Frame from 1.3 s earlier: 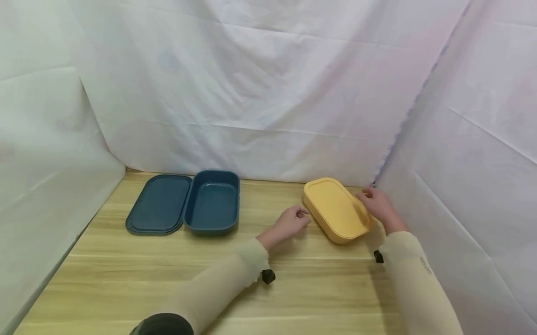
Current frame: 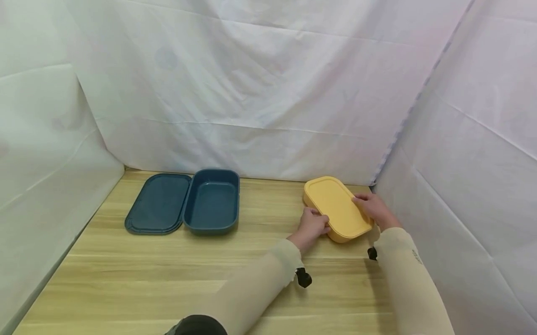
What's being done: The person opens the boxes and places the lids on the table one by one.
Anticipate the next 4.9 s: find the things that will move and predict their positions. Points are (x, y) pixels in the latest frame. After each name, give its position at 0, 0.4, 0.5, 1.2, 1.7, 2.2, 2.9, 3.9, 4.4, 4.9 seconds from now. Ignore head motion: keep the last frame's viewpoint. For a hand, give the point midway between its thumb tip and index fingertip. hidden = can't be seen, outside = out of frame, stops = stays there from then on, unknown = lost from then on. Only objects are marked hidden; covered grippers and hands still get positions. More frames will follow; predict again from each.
yellow lid: (338, 207) (338, 207) (337, 207) (317, 205) (303, 207) (292, 208) (287, 205) (280, 208) stops
yellow box: (335, 217) (334, 217) (333, 217) (315, 215) (301, 217) (290, 217) (285, 214) (280, 216) stops
left hand: (326, 217) (324, 216) (322, 216) (295, 205) (280, 207) (268, 205) (263, 203) (257, 207) (256, 210) (268, 209)
right hand: (355, 198) (356, 199) (355, 199) (336, 204) (323, 207) (313, 208) (308, 205) (302, 207) stops

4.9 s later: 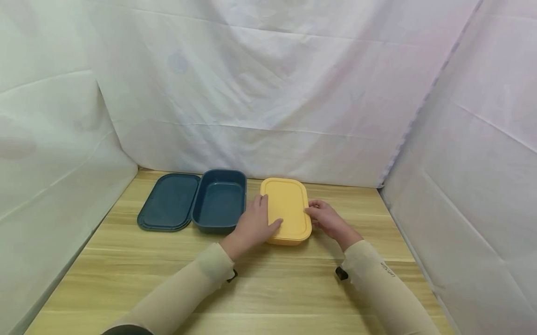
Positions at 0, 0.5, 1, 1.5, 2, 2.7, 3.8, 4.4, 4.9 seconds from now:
right hand: (306, 209) (306, 209) (305, 208) (305, 197) (303, 184) (293, 182) (288, 186) (289, 189) (288, 192)

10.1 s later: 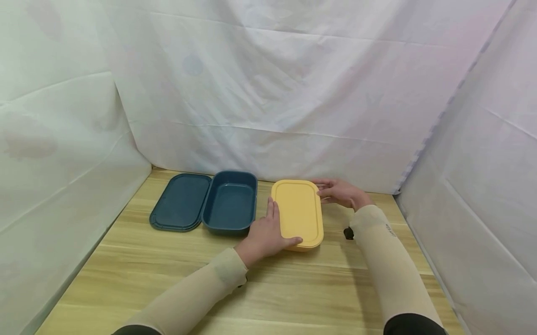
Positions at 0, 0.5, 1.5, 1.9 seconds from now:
yellow lid: (298, 213) (298, 212) (315, 203) hidden
right hand: (315, 188) (314, 187) (337, 181) unknown

